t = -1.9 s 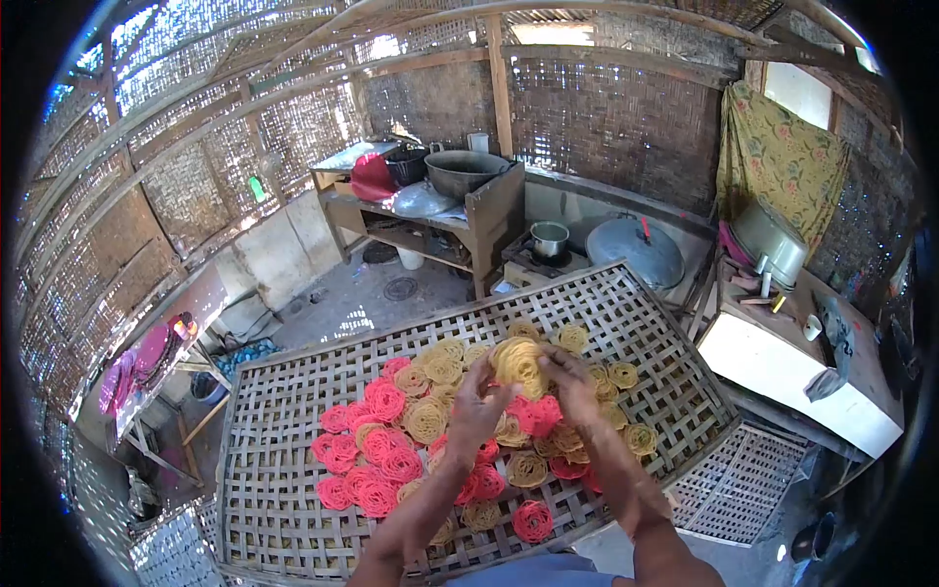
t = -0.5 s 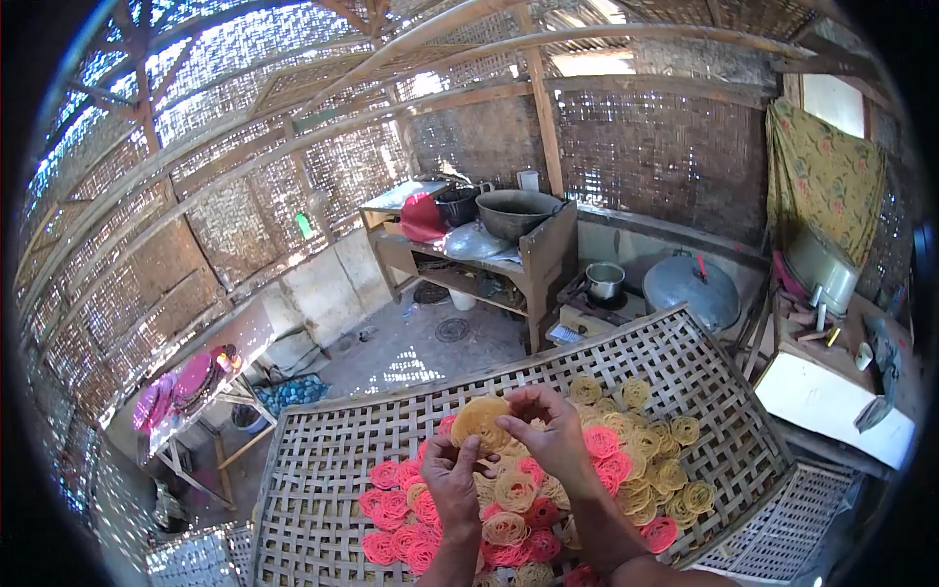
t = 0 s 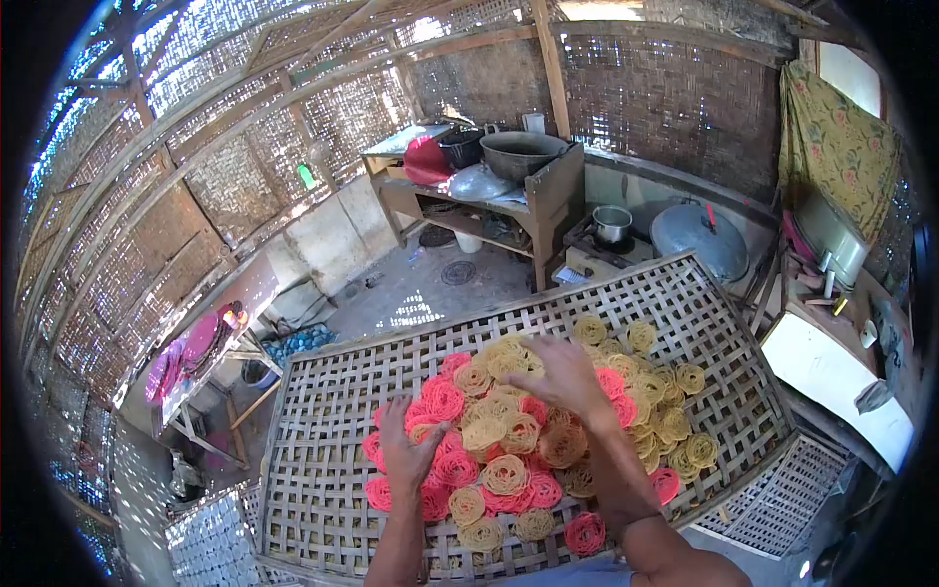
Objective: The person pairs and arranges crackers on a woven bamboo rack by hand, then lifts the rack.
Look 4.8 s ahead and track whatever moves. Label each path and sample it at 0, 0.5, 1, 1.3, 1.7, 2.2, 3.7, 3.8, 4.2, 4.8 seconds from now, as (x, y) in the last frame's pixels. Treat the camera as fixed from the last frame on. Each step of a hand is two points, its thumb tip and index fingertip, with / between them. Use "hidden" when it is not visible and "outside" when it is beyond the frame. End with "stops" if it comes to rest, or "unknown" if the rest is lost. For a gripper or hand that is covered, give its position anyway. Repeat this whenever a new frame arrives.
bunch of pink and yellow spiral crackers: (506, 426) (490, 433) (487, 426) (484, 425) (514, 432) (527, 419) (525, 424) (524, 428) (507, 419) (500, 427)
left hand: (446, 429)/(408, 401) (455, 442)/(434, 423) (400, 424)/(389, 420) (408, 401)/(402, 396) (487, 415)/(444, 386) (543, 455)/(524, 393) (542, 484)/(526, 437) (537, 476)/(523, 438) (482, 430)/(463, 418) (454, 407)/(438, 394)
right hand: (506, 378)/(525, 340) (484, 428)/(486, 390) (502, 383)/(508, 357) (490, 384)/(496, 363) (517, 381)/(528, 353) (532, 406)/(549, 362) (523, 410)/(538, 372) (522, 414)/(529, 378) (522, 388)/(509, 364) (501, 417)/(503, 379)

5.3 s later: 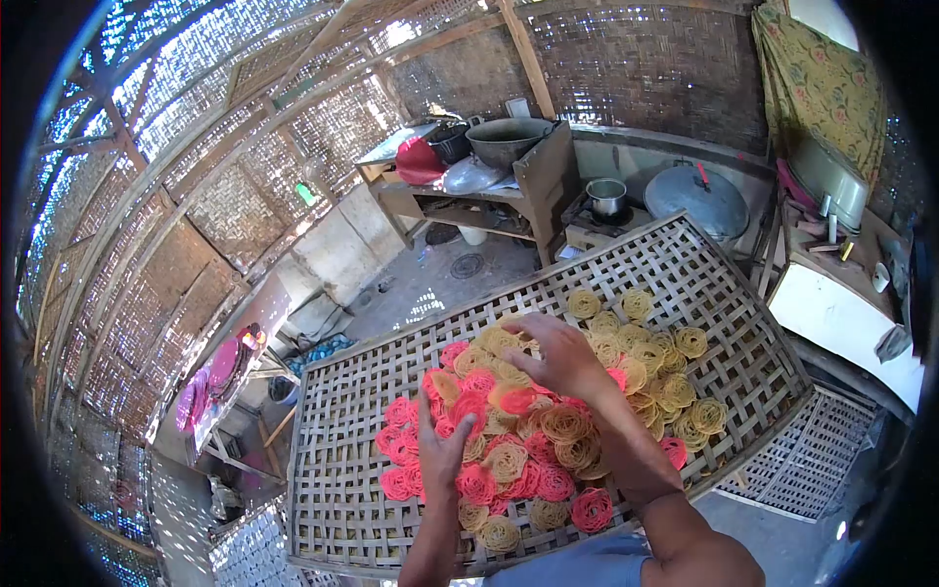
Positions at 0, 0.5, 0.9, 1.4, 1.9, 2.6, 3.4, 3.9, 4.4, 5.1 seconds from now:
bunch of pink and yellow spiral crackers: (502, 414) (516, 422) (508, 418) (493, 401) (494, 408) (491, 403) (506, 384) (510, 391) (485, 392) (496, 377)
left hand: (474, 419)/(430, 390) (510, 477)/(496, 437) (482, 421)/(468, 401) (467, 396)/(462, 377) (476, 404)/(477, 391) (463, 392)/(474, 388) (482, 392)/(436, 358) (515, 435)/(493, 397) (446, 378)/(437, 375) (432, 381)/(434, 366)
right hand: (508, 355)/(511, 327) (537, 449)/(526, 381) (533, 439)/(528, 402) (502, 370)/(504, 340) (511, 366)/(520, 359) (489, 374)/(492, 356) (515, 337)/(516, 321) (507, 347)/(510, 326) (485, 363)/(487, 348) (517, 340)/(521, 322)

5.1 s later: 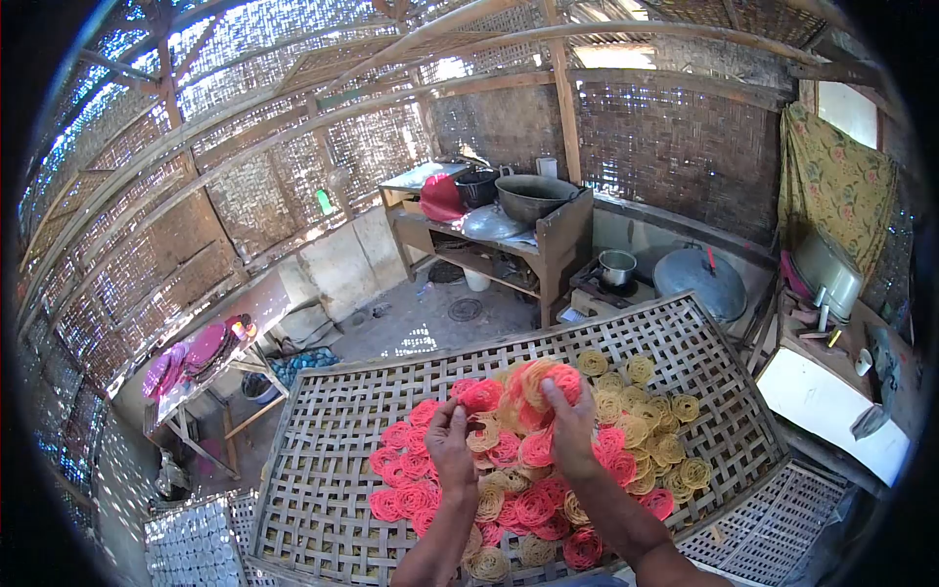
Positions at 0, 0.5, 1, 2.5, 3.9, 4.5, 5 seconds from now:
bunch of pink and yellow spiral crackers: (521, 414) (524, 426) (503, 450) (496, 414) (507, 446) (526, 442) (515, 436)
left hand: (458, 409)/(462, 395) (474, 415)/(456, 397) (489, 453)/(461, 413) (491, 421)/(482, 413) (440, 392)/(438, 382) (502, 427)/(470, 396) (505, 425)/(494, 406)
right hand: (548, 383)/(551, 367) (547, 383)/(558, 364) (507, 440)/(520, 415) (492, 386)/(491, 377) (501, 393)/(518, 369) (537, 420)/(561, 380) (503, 431)/(511, 404)

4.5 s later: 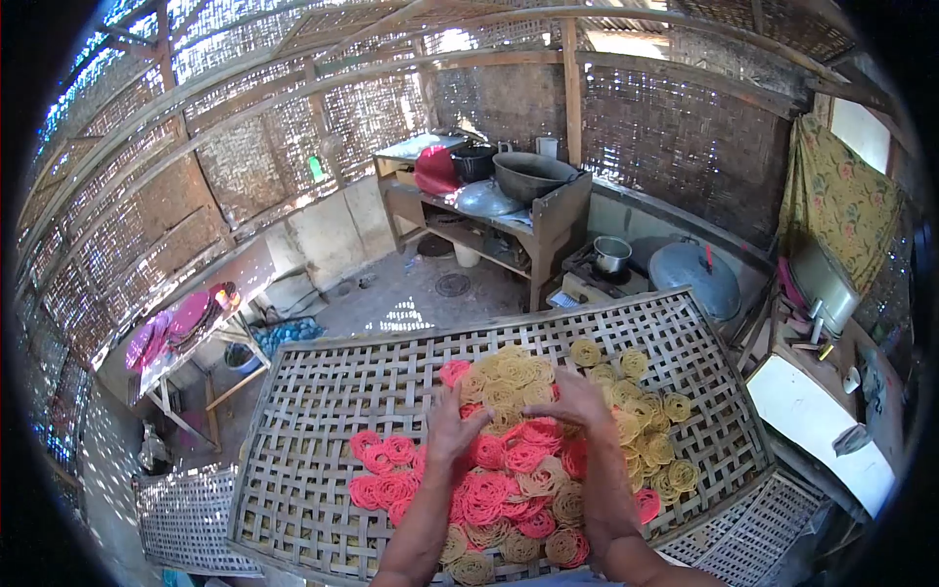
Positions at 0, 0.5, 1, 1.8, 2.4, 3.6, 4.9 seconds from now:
bunch of pink and yellow spiral crackers: (514, 433) (502, 426) (510, 406) (506, 414) (530, 442) (488, 437) (488, 446)
left hand: (490, 416)/(457, 381) (493, 414)/(482, 393) (488, 408)/(486, 393) (448, 385)/(449, 376) (510, 534)/(500, 461) (453, 449)/(450, 431) (459, 446)/(455, 430)
right hand: (527, 410)/(553, 369) (490, 420)/(500, 391) (505, 385)/(509, 358) (511, 376)/(510, 373) (563, 533)/(552, 453) (505, 430)/(529, 388) (489, 427)/(506, 416)

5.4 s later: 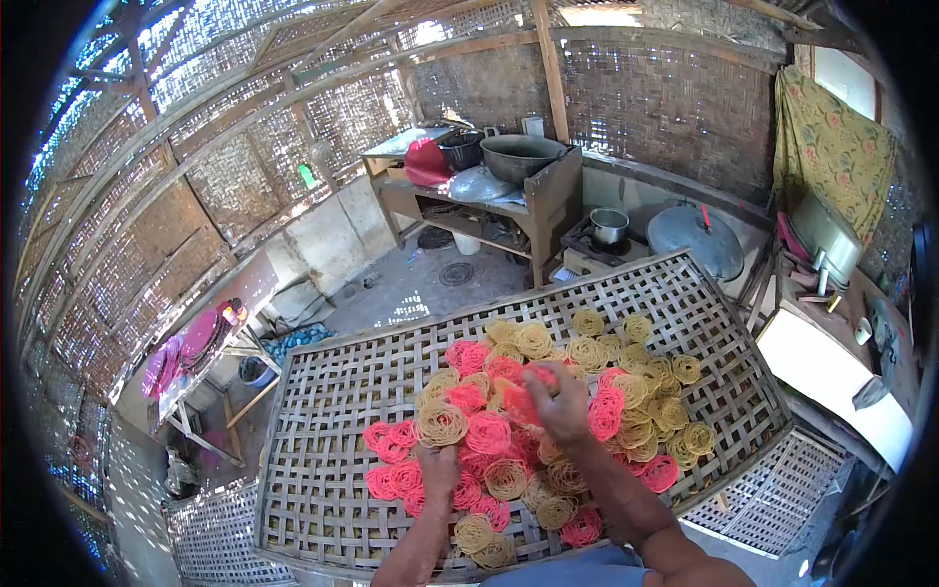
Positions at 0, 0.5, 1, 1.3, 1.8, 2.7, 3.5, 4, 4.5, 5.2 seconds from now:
bunch of pink and yellow spiral crackers: (506, 418) (516, 424) (492, 421) (497, 422) (529, 418) (540, 410) (534, 409) (496, 414) (495, 406) (451, 418)
left hand: (452, 435)/(449, 414) (468, 438)/(463, 410) (435, 441)/(406, 412) (468, 453)/(448, 415) (465, 430)/(430, 407) (477, 435)/(451, 409) (504, 452)/(461, 399) (459, 429)/(430, 406) (485, 436)/(429, 396) (425, 424)/(409, 419)
right hand: (524, 382)/(532, 370) (495, 515)/(496, 455) (478, 445)/(473, 403) (495, 402)/(505, 349) (578, 445)/(612, 376) (530, 399)/(544, 348) (541, 433)/(589, 391) (494, 428)/(486, 384) (490, 395)/(512, 345) (454, 428)/(462, 363)

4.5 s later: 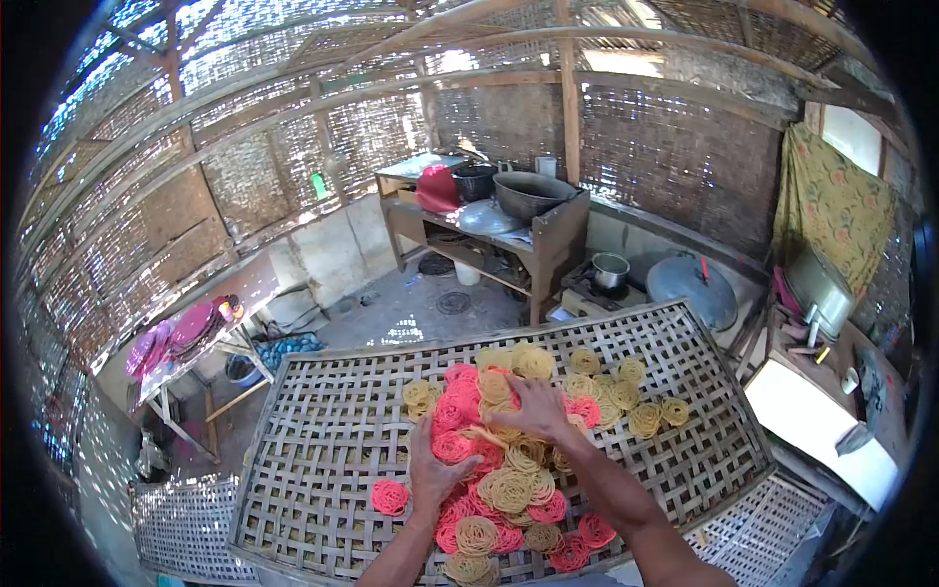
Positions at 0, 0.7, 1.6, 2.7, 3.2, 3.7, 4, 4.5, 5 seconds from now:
bunch of pink and yellow spiral crackers: (491, 433) (452, 439) (482, 442) (510, 435) (493, 424) (486, 421) (486, 424) (473, 428) (478, 430)
left hand: (480, 460)/(429, 417) (423, 443)/(409, 437) (424, 440)/(413, 435) (451, 448)/(435, 429) (483, 477)/(462, 433) (417, 433)/(409, 425) (429, 435)/(402, 426) (477, 458)/(440, 416) (436, 438)/(423, 420)
right hand: (488, 422)/(512, 377) (456, 448)/(470, 388) (469, 535)/(466, 484) (541, 540)/(537, 489) (524, 449)/(504, 420) (530, 389)/(539, 368) (502, 379)/(524, 340) (472, 425)/(475, 396) (491, 375)/(503, 351)

